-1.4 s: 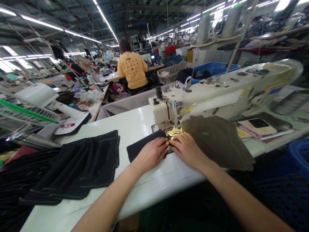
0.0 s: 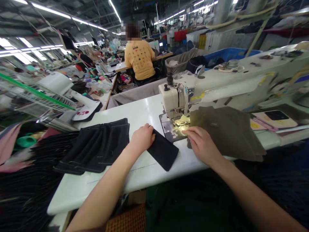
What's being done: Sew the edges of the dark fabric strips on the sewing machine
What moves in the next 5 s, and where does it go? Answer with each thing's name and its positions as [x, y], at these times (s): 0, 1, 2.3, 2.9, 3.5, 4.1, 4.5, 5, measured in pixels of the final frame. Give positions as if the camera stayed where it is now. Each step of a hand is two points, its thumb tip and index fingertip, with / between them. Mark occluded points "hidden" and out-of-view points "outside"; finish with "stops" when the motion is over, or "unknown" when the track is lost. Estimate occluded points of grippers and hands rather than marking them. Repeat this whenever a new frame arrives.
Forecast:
dark fabric strip: [160, 148] [158, 139] [158, 138] [158, 138] [159, 143] [160, 140] [164, 143] [163, 142]
left hand: [154, 134]/[152, 133] [174, 139]/[180, 133] [177, 146]/[178, 129] [177, 144]/[174, 123] [171, 129]/[168, 134] [170, 125]/[169, 129] [175, 128]/[173, 130] [175, 130]/[172, 130]
right hand: [190, 137]/[181, 133] [185, 141]/[175, 141] [184, 134]/[175, 130] [178, 129]/[176, 124] [174, 134]/[175, 127] [174, 134]/[180, 139] [174, 133]/[182, 139] [182, 140]/[185, 139]

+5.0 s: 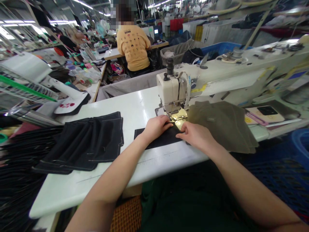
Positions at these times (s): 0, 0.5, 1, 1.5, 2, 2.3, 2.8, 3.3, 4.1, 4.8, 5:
dark fabric strip: [159, 137] [155, 134] [154, 132] [154, 132] [154, 132] [154, 131] [153, 127] [150, 116] [149, 116] [176, 148] [176, 147]
left hand: [171, 125]/[168, 125] [169, 129]/[172, 128] [169, 129]/[172, 123] [169, 129]/[172, 122] [169, 129]/[172, 122] [170, 134]/[174, 127] [170, 135]/[173, 129] [166, 122]/[168, 118] [165, 122]/[167, 117] [168, 130]/[171, 125] [168, 130]/[171, 125]
right hand: [178, 135]/[182, 133] [182, 140]/[175, 140] [178, 136]/[172, 134] [178, 136]/[173, 133] [178, 135]/[172, 132] [180, 138]/[173, 134] [179, 135]/[172, 131] [175, 129]/[171, 126] [175, 130]/[171, 126] [176, 139]/[172, 135] [176, 139]/[173, 134]

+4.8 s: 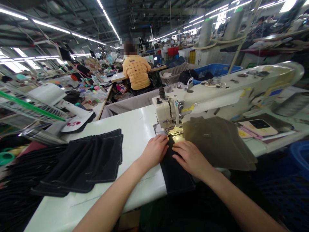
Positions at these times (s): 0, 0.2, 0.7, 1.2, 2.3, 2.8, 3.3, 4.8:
dark fabric strip: [174, 165] [174, 164] [174, 163] [170, 155] [165, 148] [158, 159] [102, 153] [99, 156]
dark fabric strip: hidden hidden hidden hidden hidden hidden [216, 142] [158, 160]
left hand: [167, 147]/[169, 141] [167, 146]/[170, 141] [168, 151]/[172, 144] [169, 153]/[172, 146] [167, 151]/[167, 140] [151, 156]/[147, 158] [112, 144]/[107, 138] [140, 163]/[142, 163]
right hand: [174, 155]/[170, 151] [174, 155]/[171, 150] [175, 157]/[173, 151] [174, 155]/[171, 149] [175, 148]/[172, 144] [190, 157]/[196, 157] [194, 147]/[196, 154] [176, 156]/[176, 156]

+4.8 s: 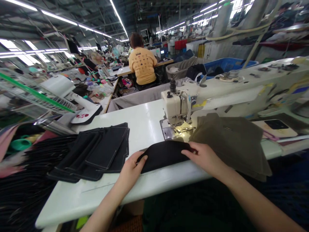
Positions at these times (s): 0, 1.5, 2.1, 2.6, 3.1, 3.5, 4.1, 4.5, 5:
dark fabric strip: [164, 155] [162, 153] [163, 156] [164, 157] [165, 145] [167, 133] [167, 133] [167, 131] [165, 127]
left hand: [146, 156]/[148, 157] [149, 153]/[146, 157] [143, 156]/[139, 161] [143, 156]/[141, 156] [158, 140]/[156, 137] [169, 128]/[170, 122] [170, 128]/[170, 120] [169, 131]/[171, 128] [173, 145]/[178, 140]
right hand: [183, 152]/[183, 152] [183, 149]/[179, 147] [181, 150]/[181, 150] [181, 150]/[181, 150] [181, 154]/[179, 149] [179, 152]/[177, 145] [179, 149]/[177, 144] [179, 150]/[177, 144] [178, 147]/[176, 140]

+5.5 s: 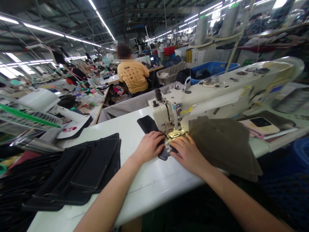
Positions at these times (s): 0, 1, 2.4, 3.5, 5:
dark fabric strip: [152, 131] [150, 156] [147, 140] [152, 155] [152, 152]
left hand: [164, 144]/[166, 137] [168, 149]/[171, 146] [164, 142]/[166, 137] [161, 155]/[164, 151] [171, 154]/[174, 145]
right hand: [171, 151]/[169, 145] [172, 152]/[169, 147] [172, 148]/[170, 144] [184, 159]/[173, 160] [182, 154]/[170, 152]

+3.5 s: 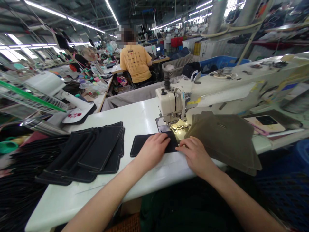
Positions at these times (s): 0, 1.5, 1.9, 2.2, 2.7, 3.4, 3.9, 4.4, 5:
dark fabric strip: [154, 144] [156, 140] [154, 134] [152, 128] [148, 130] [175, 158] [174, 154] [169, 142] [163, 143]
left hand: [162, 144]/[166, 141] [173, 144]/[176, 136] [173, 145]/[175, 140] [169, 136]/[172, 133] [161, 131]/[168, 129] [172, 140]/[171, 136] [174, 150]/[175, 145] [170, 142]/[172, 135] [165, 141]/[167, 135]
right hand: [185, 150]/[175, 149] [183, 145]/[172, 142] [182, 141]/[171, 140] [178, 137]/[171, 136] [179, 139]/[171, 137] [176, 144]/[173, 140] [177, 147]/[173, 143] [175, 139]/[171, 137] [198, 140]/[202, 142]

